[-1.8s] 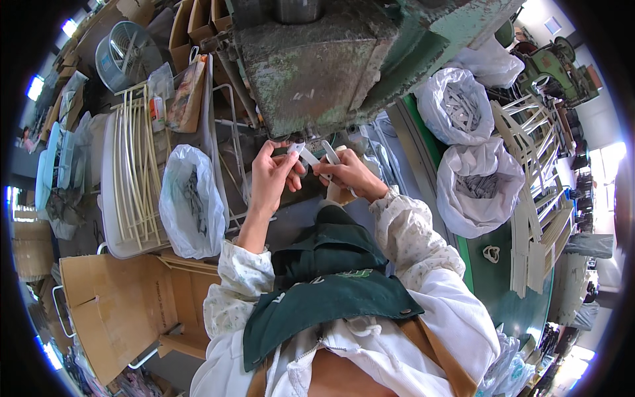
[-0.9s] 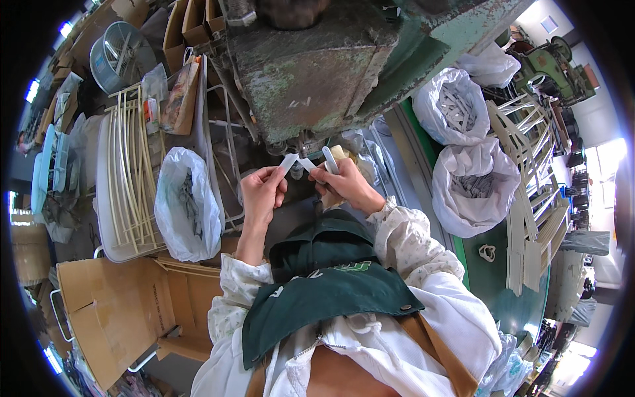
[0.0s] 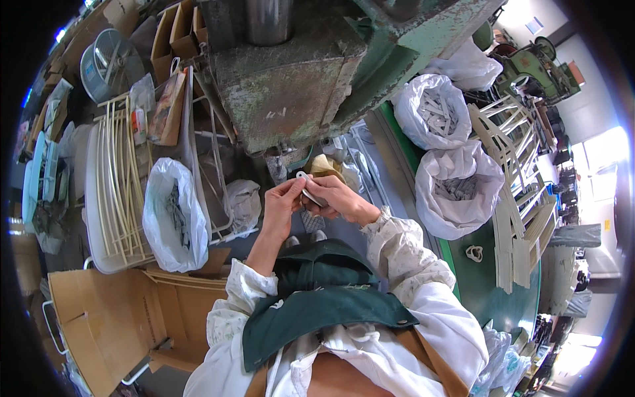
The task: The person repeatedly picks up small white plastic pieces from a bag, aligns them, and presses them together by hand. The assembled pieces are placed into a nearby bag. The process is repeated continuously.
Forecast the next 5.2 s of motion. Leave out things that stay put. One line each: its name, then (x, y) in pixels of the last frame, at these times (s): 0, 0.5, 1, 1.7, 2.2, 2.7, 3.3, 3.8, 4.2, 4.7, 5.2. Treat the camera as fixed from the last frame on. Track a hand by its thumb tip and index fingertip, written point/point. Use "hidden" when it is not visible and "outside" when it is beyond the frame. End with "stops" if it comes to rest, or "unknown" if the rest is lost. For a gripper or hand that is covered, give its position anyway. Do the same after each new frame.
flat white plastic strip: (309, 187) (289, 178) stops
bunch of white plastic hinge arms: hidden hidden hidden hidden hidden hidden hidden (159, 223) (244, 212) (239, 225) (250, 191)
white plastic hinge arm: hidden hidden hidden hidden hidden hidden hidden hidden (265, 224) (282, 193) (273, 178)
left hand: (300, 179)/(308, 179) (278, 164)/(284, 172) (182, 226)/(180, 230) (190, 222)/(188, 223) (184, 215)/(182, 216) (183, 203)/(180, 204) (187, 202)/(184, 203) (164, 220)/(164, 215) (249, 224)/(257, 217) (258, 210)/(270, 217) (268, 185)/(270, 188)
right hand: (307, 183)/(306, 201) (285, 147)/(283, 135) (287, 146)/(284, 135) unknown

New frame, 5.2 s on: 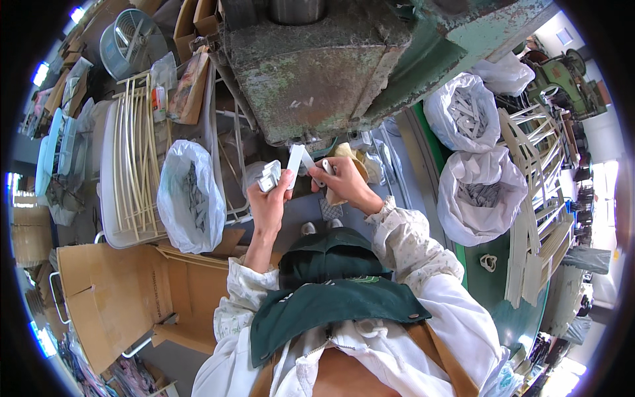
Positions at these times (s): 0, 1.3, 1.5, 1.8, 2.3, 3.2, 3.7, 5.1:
bunch of white plastic hinge arms: (269, 177) (270, 182) (268, 179) (271, 175) (264, 176) (262, 187) (261, 189) (267, 177)
flat white plastic strip: hidden hidden (336, 155) (313, 147) (319, 158) stops
white plastic hinge arm: hidden hidden hidden hidden hidden (281, 178) (283, 172) (297, 163)
left hand: (288, 172)/(291, 175) (288, 185)/(291, 185) (282, 181)/(290, 178) (284, 178)/(293, 172) (278, 178)/(286, 166) (279, 181)/(287, 183) (287, 184)/(288, 182) (284, 170)/(293, 169)
right hand: (312, 171)/(316, 181) (447, 118)/(444, 119) (333, 153)/(325, 151) (307, 147)/(309, 165) (338, 149)/(334, 145) (317, 128)/(317, 117) (300, 145)/(302, 135) (308, 133)/(309, 132)

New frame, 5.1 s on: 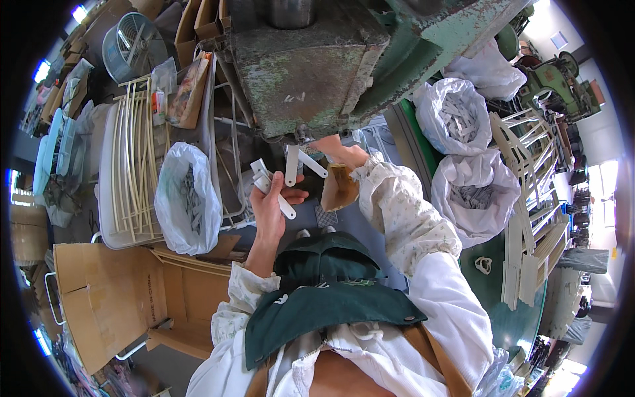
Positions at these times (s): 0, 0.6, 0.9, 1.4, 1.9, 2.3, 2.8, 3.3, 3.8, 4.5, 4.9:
bunch of white plastic hinge arms: (263, 179) (268, 166) (263, 169) (261, 167) (291, 181) (265, 178) (273, 180) (274, 187) (274, 193) (292, 187) (287, 182)
flat white plastic strip: hidden hidden hidden hidden (337, 175) (293, 168) (293, 168) (293, 168) (293, 168) (297, 175) (294, 175)
white plastic hinge arm: hidden hidden hidden hidden hidden hidden hidden hidden hidden (296, 171) (287, 162)
left hand: (279, 171)/(288, 171) (289, 173)/(289, 175) (285, 173)/(285, 175) (285, 171)/(287, 173) (308, 181)/(313, 182) (293, 181)/(293, 181) (298, 180)/(298, 180) (271, 193)/(283, 182) (266, 190)/(283, 187) (287, 177)/(291, 190) (283, 168)/(280, 189)
right hand: (302, 137)/(304, 137) (313, 162)/(314, 161) (314, 169)/(312, 180) (320, 164)/(319, 174) (342, 146)/(338, 140) (316, 130)/(319, 130) (311, 133)/(313, 131) (308, 130)/(309, 128) (294, 146)/(297, 148) (302, 156)/(300, 154) (294, 169)/(295, 182)

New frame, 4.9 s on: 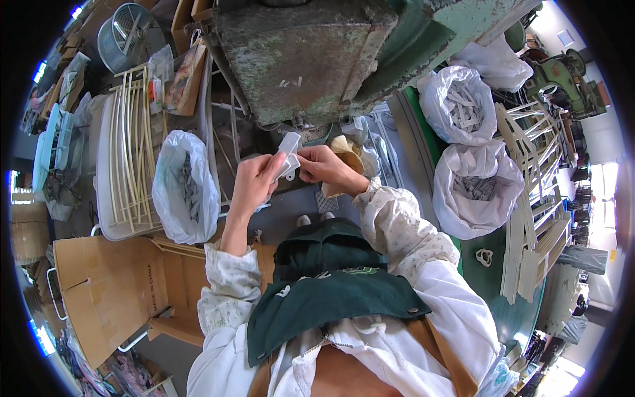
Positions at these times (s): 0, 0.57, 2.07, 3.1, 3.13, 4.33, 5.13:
bunch of white plastic hinge arms: (286, 171) (258, 198) (255, 185) (326, 181) (330, 182) (350, 184) (277, 166)
flat white plastic strip: (293, 164) (307, 158) hidden hidden hidden hidden hidden
left hand: (282, 156)/(279, 178) (264, 195)/(266, 203) (269, 184)/(275, 192) (339, 186)/(342, 193) (343, 187)/(346, 193) (366, 190)/(368, 196) (300, 159)/(301, 166)
right hand: (294, 157)/(295, 170) (306, 156)/(308, 167) (482, 131)/(476, 133) (451, 195)/(454, 186) (450, 194)/(453, 185) (476, 181)/(469, 182) (317, 132)/(318, 122)

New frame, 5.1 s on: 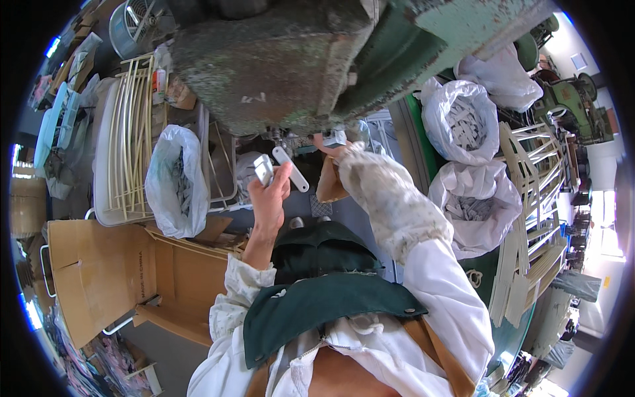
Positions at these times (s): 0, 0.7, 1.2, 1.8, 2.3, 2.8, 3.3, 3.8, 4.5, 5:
bunch of white plastic hinge arms: (264, 170) (268, 174) (264, 182) (258, 157) (272, 146) (263, 150) (262, 147) (245, 169) (267, 152) (265, 158)
bunch of flat white plastic strips: hidden hidden hidden hidden (312, 150) (320, 160) (332, 156) (373, 157) (337, 157) hidden
flat white plastic strip: (291, 170) (291, 162) (291, 162) (291, 162) (296, 163) (297, 158) (304, 153) hidden hidden hidden
white plastic hinge arm: hidden hidden hidden (266, 169) (281, 147) (279, 152) (279, 155) hidden hidden hidden
left hand: (287, 165)/(288, 172) (270, 169)/(283, 167) (261, 182)/(276, 171) (264, 162)/(271, 161) (282, 144)/(287, 151) (270, 161)/(270, 168) (263, 162)/(268, 167) (258, 174)/(259, 177) (284, 151)/(284, 155) (279, 164)/(280, 167)
right hand: (313, 137)/(315, 126) (303, 122)/(306, 116) (311, 124)/(309, 122) (287, 142)/(297, 143) (293, 160)/(303, 166) (300, 167)/(305, 174) (314, 162)/(316, 173) (372, 148)/(370, 145) (318, 136)/(315, 142) (304, 129)/(306, 124)

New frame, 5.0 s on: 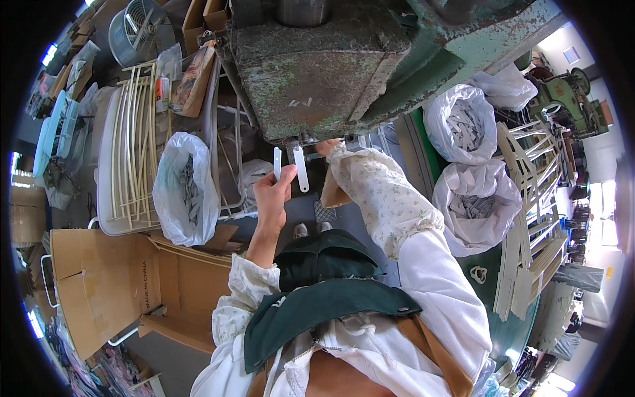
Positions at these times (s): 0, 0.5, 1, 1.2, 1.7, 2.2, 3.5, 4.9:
bunch of white plastic hinge arms: (278, 164) (284, 163) (277, 158) (291, 155) (286, 159) (295, 155) hidden hidden
bunch of flat white plastic strips: hidden hidden hidden (323, 161) (331, 164) (356, 159) hidden hidden
flat white plastic strip: (301, 169) (301, 169) (301, 169) (303, 171) (310, 166) (328, 156) hidden hidden
left hand: (293, 169)/(293, 172) (282, 174)/(292, 173) (276, 165)/(285, 167) (288, 157)/(294, 164) (279, 163)/(282, 175) (280, 159)/(288, 169) (252, 165)/(256, 166) (198, 208)/(195, 205)
right hand: (309, 135)/(311, 130) (310, 147)/(311, 139) (301, 150)/(305, 139) (305, 169)/(313, 168) (314, 172)/(318, 183) (346, 158)/(344, 163) (337, 146)/(338, 146) (331, 139)/(333, 138)

